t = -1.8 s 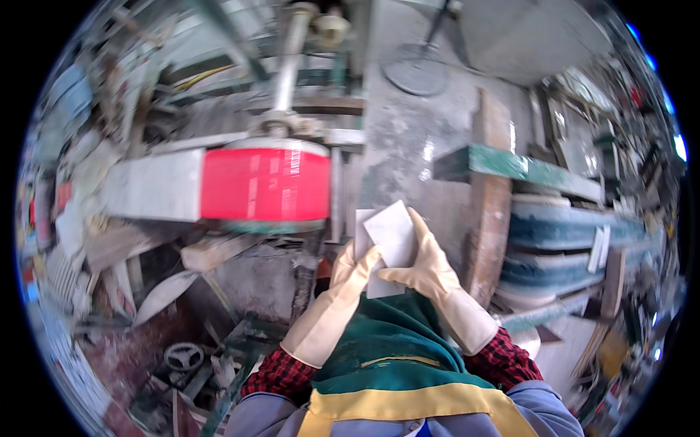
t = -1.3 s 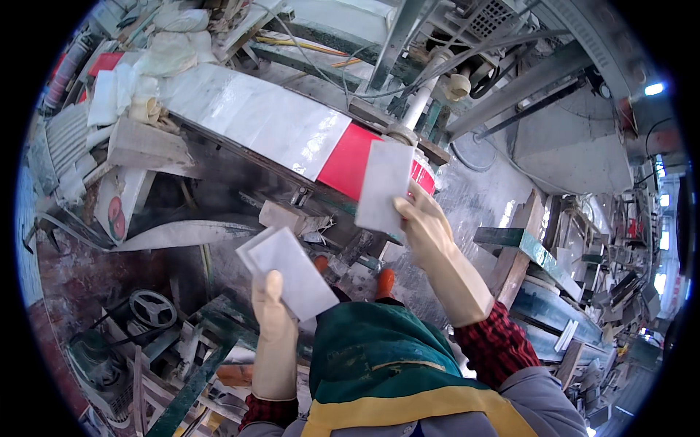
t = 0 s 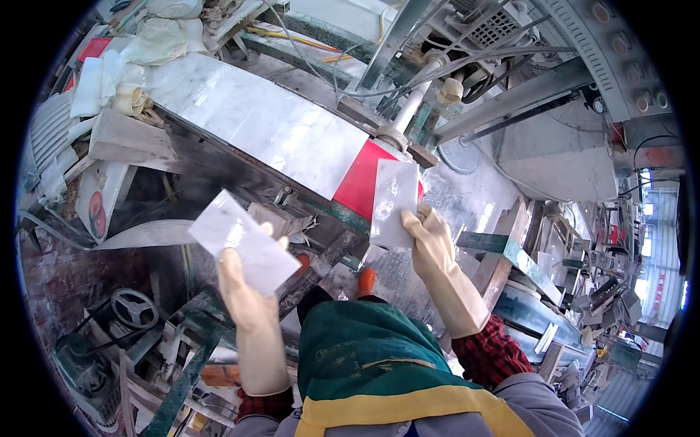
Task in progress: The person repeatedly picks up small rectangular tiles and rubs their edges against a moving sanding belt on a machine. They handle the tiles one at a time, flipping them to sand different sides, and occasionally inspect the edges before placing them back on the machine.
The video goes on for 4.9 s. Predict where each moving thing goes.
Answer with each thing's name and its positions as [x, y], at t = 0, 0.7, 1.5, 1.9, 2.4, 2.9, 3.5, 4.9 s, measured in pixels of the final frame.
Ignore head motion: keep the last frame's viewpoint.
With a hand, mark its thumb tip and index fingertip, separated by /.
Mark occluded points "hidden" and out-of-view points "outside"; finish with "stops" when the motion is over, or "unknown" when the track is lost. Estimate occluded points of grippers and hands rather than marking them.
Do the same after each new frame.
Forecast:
white rectangular marble tile: [395, 203] [362, 175] [356, 175] [356, 175] [356, 175] [356, 175] hidden hidden
white rectangular marble tile: [244, 243] [276, 276] [317, 268] [390, 224] [391, 188] [383, 175] hidden hidden
left hand: [233, 249]/[241, 226] [259, 275]/[262, 258] [304, 272]/[303, 257] [327, 246]/[319, 218] [284, 284]/[282, 266] [262, 335]/[254, 318] [287, 405]/[263, 400] unknown
right hand: [401, 217]/[397, 207] [372, 191]/[385, 170] [364, 209]/[377, 180] [401, 234]/[412, 201] [392, 202]/[414, 178] [385, 191]/[406, 170] [316, 314]/[295, 302] [282, 365]/[264, 359]

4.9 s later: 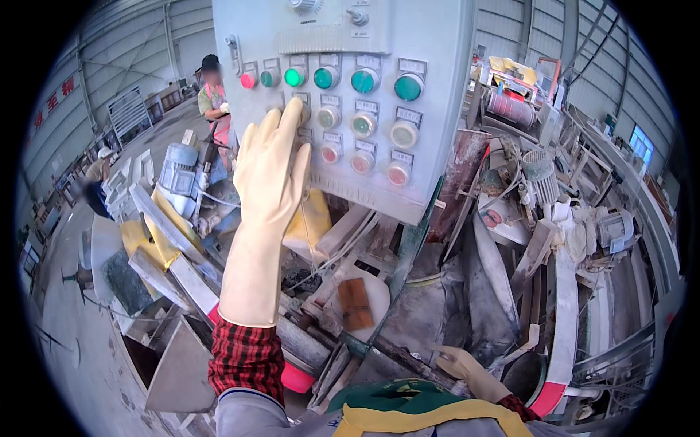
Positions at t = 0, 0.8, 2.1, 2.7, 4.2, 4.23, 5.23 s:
white rectangular marble tile: hidden hidden hidden hidden [214, 309] [216, 309] [472, 328]
left hand: [303, 146]/[300, 108] [392, 163]/[404, 131] [320, 315]/[310, 301] [282, 319]/[270, 311] [244, 315]/[219, 306] [244, 315]/[220, 306] [444, 377]/[468, 348]
right hand: [438, 360]/[435, 347] [432, 353]/[430, 340] [459, 414]/[465, 410] [563, 384]/[564, 376] [441, 372]/[439, 365] [439, 371]/[437, 364] [464, 349]/[480, 332]

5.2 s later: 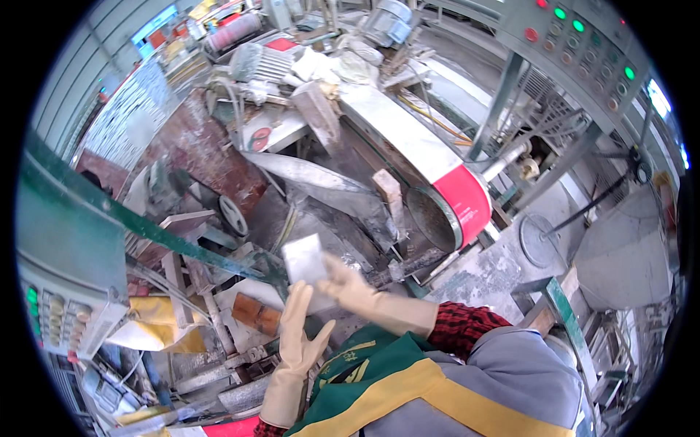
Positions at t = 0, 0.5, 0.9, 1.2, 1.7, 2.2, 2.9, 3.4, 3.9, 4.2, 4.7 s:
white rectangular marble tile: [305, 260] [448, 186] [443, 181] [447, 179] hidden hidden hidden hidden hidden hidden hidden
left hand: [330, 322]/[311, 289] [321, 331]/[312, 308] [317, 337]/[307, 319] [325, 329]/[317, 312] [251, 359]/[235, 355] [218, 418]/[202, 428] [223, 415]/[209, 421] [225, 417]/[209, 423] [224, 417]/[214, 421] stops
right hand: [318, 283]/[318, 251] [443, 198]/[464, 186] [440, 191]/[456, 179] [443, 182]/[445, 185] [403, 266]/[397, 260] [376, 265]/[369, 256] [344, 308]/[339, 299] [343, 293]/[346, 288] [384, 297]/[384, 292] [382, 301]/[379, 296] [373, 300]/[368, 295]

